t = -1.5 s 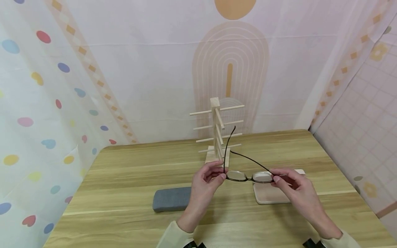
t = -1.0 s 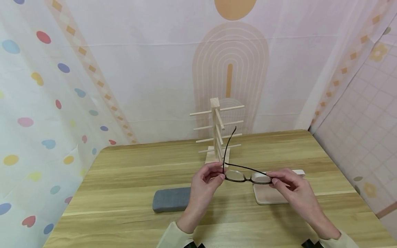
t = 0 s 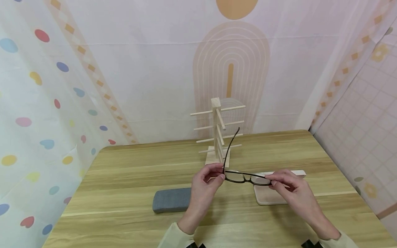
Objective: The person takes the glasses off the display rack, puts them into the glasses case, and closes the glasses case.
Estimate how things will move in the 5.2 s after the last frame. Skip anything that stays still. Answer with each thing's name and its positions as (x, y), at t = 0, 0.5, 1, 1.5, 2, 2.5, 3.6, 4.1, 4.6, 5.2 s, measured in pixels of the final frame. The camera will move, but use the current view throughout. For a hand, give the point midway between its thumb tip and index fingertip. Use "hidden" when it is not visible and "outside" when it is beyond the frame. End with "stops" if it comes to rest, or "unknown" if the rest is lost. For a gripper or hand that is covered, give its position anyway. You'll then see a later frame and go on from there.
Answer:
black-framed glasses: (247, 180) (248, 181) (247, 181) (246, 181) (246, 182) (246, 182) (260, 186) (268, 188) (276, 189) (279, 190)
left hand: (215, 170) (216, 173) (217, 174) (217, 176) (217, 177) (217, 179) (228, 184) (237, 186) (243, 187) (246, 186)
right hand: (259, 179) (259, 178) (258, 177) (258, 177) (258, 177) (258, 177) (272, 184) (281, 182) (288, 179) (291, 181)

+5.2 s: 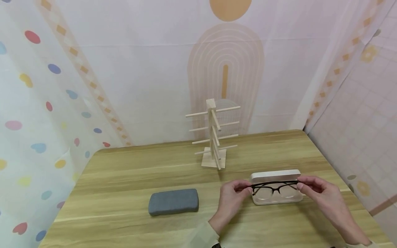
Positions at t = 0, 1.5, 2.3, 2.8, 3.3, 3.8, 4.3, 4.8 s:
left hand: (242, 187) (244, 187) (244, 187) (240, 186) (240, 176) (245, 174) (246, 177) (248, 182)
right hand: (287, 180) (285, 184) (285, 184) (288, 183) (295, 172) (286, 171) (284, 174) (285, 180)

